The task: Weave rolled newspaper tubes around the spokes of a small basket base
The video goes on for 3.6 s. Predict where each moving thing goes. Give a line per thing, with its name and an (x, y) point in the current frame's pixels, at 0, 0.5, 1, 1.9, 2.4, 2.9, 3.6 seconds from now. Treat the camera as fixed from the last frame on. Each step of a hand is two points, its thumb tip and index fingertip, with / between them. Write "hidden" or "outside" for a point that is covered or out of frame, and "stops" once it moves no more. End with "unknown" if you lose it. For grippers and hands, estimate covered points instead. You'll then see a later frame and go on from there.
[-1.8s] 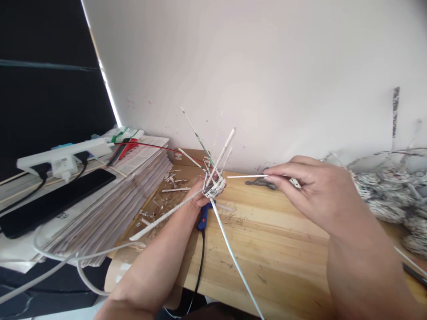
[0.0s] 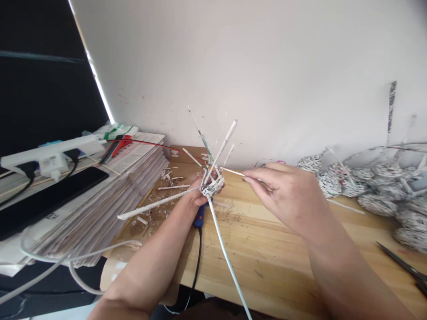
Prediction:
small woven newspaper basket base with spokes: (212, 184) (212, 184) (215, 186) (222, 190) stops
long thin rolled newspaper tube: (240, 174) (240, 173) (243, 178) (300, 211) (298, 211) (296, 211) (301, 212)
right hand: (251, 178)/(245, 176) (252, 177)/(246, 176) (255, 179)/(249, 180) (233, 177)/(230, 176) (234, 176)/(233, 174) (232, 178)/(228, 178) (234, 177)/(226, 177)

